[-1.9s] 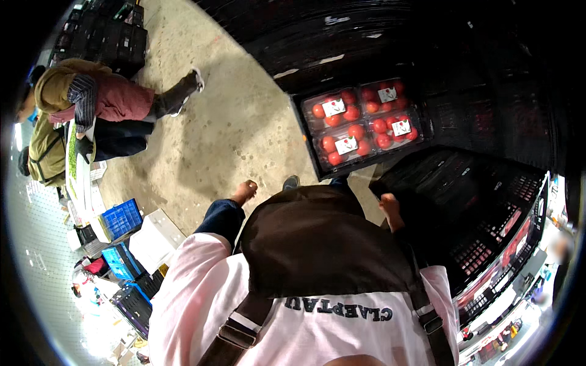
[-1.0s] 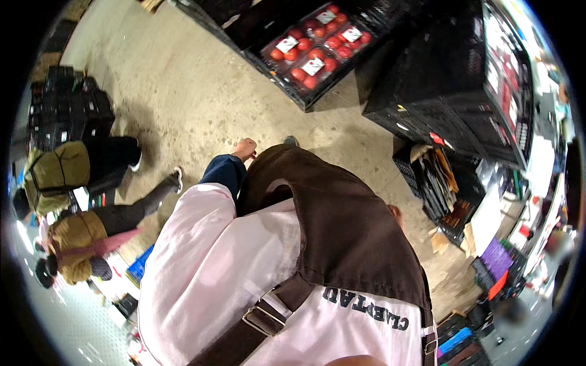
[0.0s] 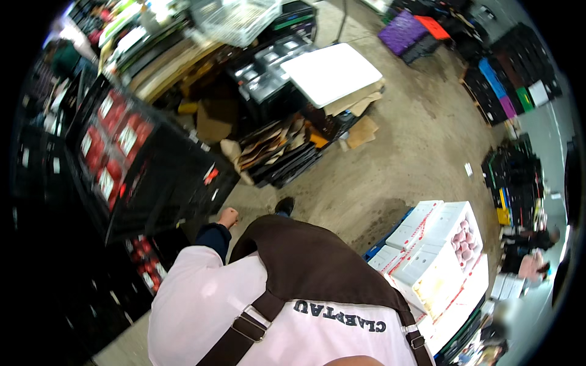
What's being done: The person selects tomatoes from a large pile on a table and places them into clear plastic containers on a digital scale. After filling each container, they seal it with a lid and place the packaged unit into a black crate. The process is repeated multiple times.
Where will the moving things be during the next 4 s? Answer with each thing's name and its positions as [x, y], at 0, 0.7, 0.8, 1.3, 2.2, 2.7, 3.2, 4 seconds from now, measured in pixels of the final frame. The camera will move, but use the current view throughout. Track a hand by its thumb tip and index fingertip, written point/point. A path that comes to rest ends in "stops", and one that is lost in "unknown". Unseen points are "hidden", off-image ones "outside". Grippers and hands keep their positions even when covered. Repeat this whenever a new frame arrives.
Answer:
left hand: [233, 208]/[234, 210] [330, 140]/[327, 143] [336, 141]/[333, 143] [341, 127]/[337, 130] [390, 64]/[388, 66] [377, 65]/[378, 67] [368, 23]/[367, 26] [364, 4]/[363, 7]
right hand: [366, 268]/[365, 268] [380, 258]/[378, 258] [384, 243]/[384, 242] [430, 173]/[427, 175] [448, 142]/[447, 146] [439, 78]/[438, 80] [432, 57]/[431, 59] [410, 21]/[412, 24]

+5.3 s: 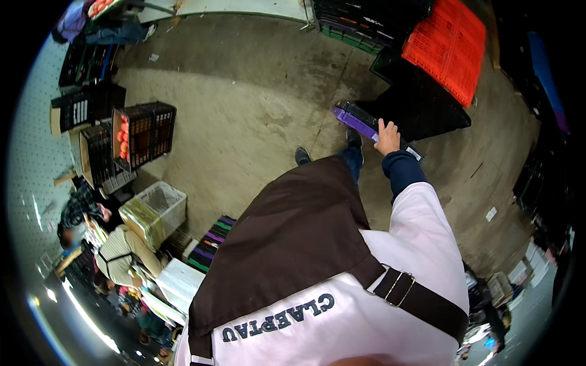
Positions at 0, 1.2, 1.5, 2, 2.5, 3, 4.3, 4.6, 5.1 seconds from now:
purple folding crate: [355, 124] [457, 170] hidden outside hidden hidden hidden hidden hidden
black folding crate: [364, 115] [516, 132] hidden hidden outside outside outside outside outside
left hand: [221, 251]/[224, 253] [224, 145]/[226, 145] [212, 85]/[215, 86] [195, 65]/[199, 65] [239, 20]/[243, 20] [241, 24]/[242, 26] outside outside outside
right hand: [379, 144]/[382, 119] [496, 204]/[531, 170] unknown

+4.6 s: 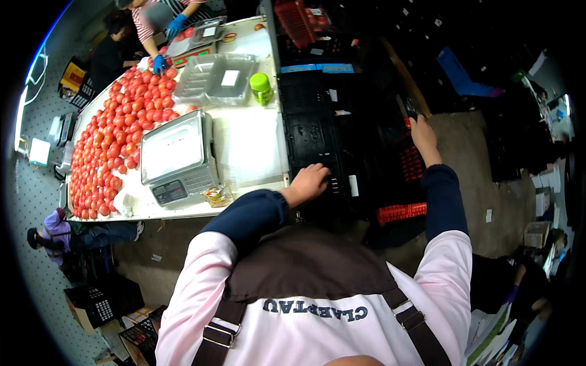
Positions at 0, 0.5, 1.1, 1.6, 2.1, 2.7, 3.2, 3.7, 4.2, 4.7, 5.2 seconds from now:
black folding crate: [348, 146] [352, 147] [334, 148] [339, 156] [337, 150] [343, 154] [342, 157] [341, 157] [342, 157] [342, 157] [347, 148]
left hand: [325, 184]/[327, 174] [353, 188]/[345, 181] [308, 155]/[306, 149] [301, 155]/[301, 150] [306, 155]/[304, 153] [313, 150]/[311, 149] [316, 150]/[314, 148] [315, 150]/[314, 149] [316, 152]/[315, 150] [315, 154]/[314, 150] [310, 157]/[310, 154]
right hand: [411, 119]/[418, 122] [410, 118]/[416, 123] [360, 142]/[360, 143] [404, 139]/[400, 132] [351, 153]/[359, 144] [384, 190]/[374, 187] [316, 221]/[316, 210] [329, 220]/[328, 209] [432, 196]/[431, 195] [431, 201]/[428, 194] [344, 132]/[343, 114]

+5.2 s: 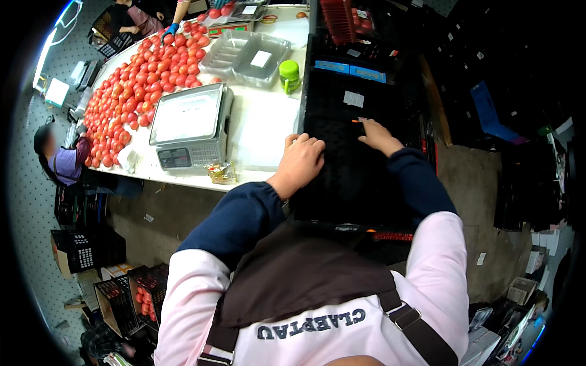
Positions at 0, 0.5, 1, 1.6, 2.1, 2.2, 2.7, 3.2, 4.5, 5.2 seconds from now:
black folding crate: [359, 156] [363, 130] [370, 118] [363, 116] [292, 164] [299, 166] [265, 159] [246, 101] stops
clear plastic clamshell container: [246, 58] [246, 58] [246, 58] [246, 58] [246, 58] [246, 58] [246, 58] [246, 55] [204, 106] [202, 117]
white foam liner sheet: [264, 142] [264, 142] [264, 142] [264, 142] [264, 142] [264, 142] [264, 142] [264, 142] [264, 142] [273, 130]
left hand: [320, 155]/[320, 152] [314, 161]/[316, 154] [315, 166]/[317, 156] [318, 165]/[318, 157] [293, 168]/[291, 158] [259, 193]/[257, 183] [179, 267]/[180, 266] [159, 251]/[160, 251] [141, 171]/[143, 170] [145, 159]/[148, 156]
right hand: [361, 138]/[363, 121] [352, 80]/[356, 74] [352, 52]/[358, 47] [338, 47]/[344, 40] [280, 102]/[286, 89] [285, 102]/[289, 88] [306, 104]/[304, 89] [239, 68]/[245, 57] [177, 144]/[173, 139] [274, 139]/[277, 134]

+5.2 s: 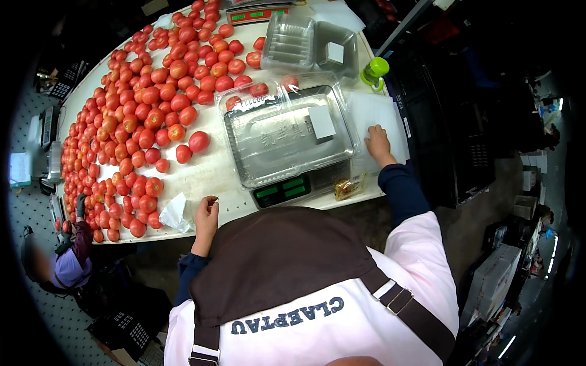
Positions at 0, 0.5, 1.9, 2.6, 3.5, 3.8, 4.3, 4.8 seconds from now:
white foam liner sheet: [377, 128] [374, 127] [254, 140] [254, 133] stops
red tomato: [140, 186] [140, 186] [140, 186] [147, 180] [198, 174] [221, 181] [277, 115] [257, 135]
red tomato: [137, 228] [137, 228] [137, 228] [137, 228] [137, 228] [137, 228] [140, 228] [180, 186]
red tomato: [154, 187] [154, 187] [154, 187] [154, 187] [154, 187] [154, 187] [154, 187] [169, 182]
red tomato: [147, 203] [147, 203] [145, 206] [161, 198] stops
left hand: [216, 203]/[216, 199] [221, 216]/[220, 212] [157, 195]/[144, 192] [153, 182]/[146, 176] [182, 161]/[201, 161] [175, 182]/[181, 174] [143, 221]/[135, 230] [166, 185]/[183, 172]
right hand: [370, 135]/[370, 130] [388, 116]/[385, 112] [269, 133]/[263, 123] [269, 137]/[263, 132] [216, 173]/[205, 154] [222, 174]/[225, 164] [279, 110]/[285, 94] [270, 134]/[265, 107]

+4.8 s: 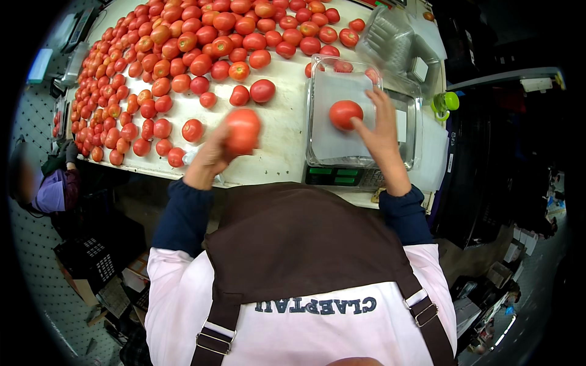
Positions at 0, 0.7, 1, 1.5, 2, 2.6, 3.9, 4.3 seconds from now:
red tomato: [241, 131] [329, 139] stops
red tomato: [182, 135] [230, 125] [243, 123] [376, 141] [357, 144] stops
pinkish-red tomato: [263, 91] [263, 91] [263, 91] [263, 91] [263, 91] [264, 90] [361, 83] [362, 81]
left hand: [229, 124]/[246, 116] [261, 118]/[253, 103] [247, 130]/[239, 110] [338, 148]/[333, 112] [325, 153]/[330, 122] [268, 101]/[265, 81] [197, 145]/[193, 138] [176, 149]/[174, 143]
right hand: [358, 118]/[368, 93] [383, 135]/[386, 122] [377, 132]/[379, 121] [359, 155]/[377, 124] [352, 157]/[363, 129] [368, 143]/[378, 127] [376, 106]/[382, 87] [361, 91]/[364, 65]

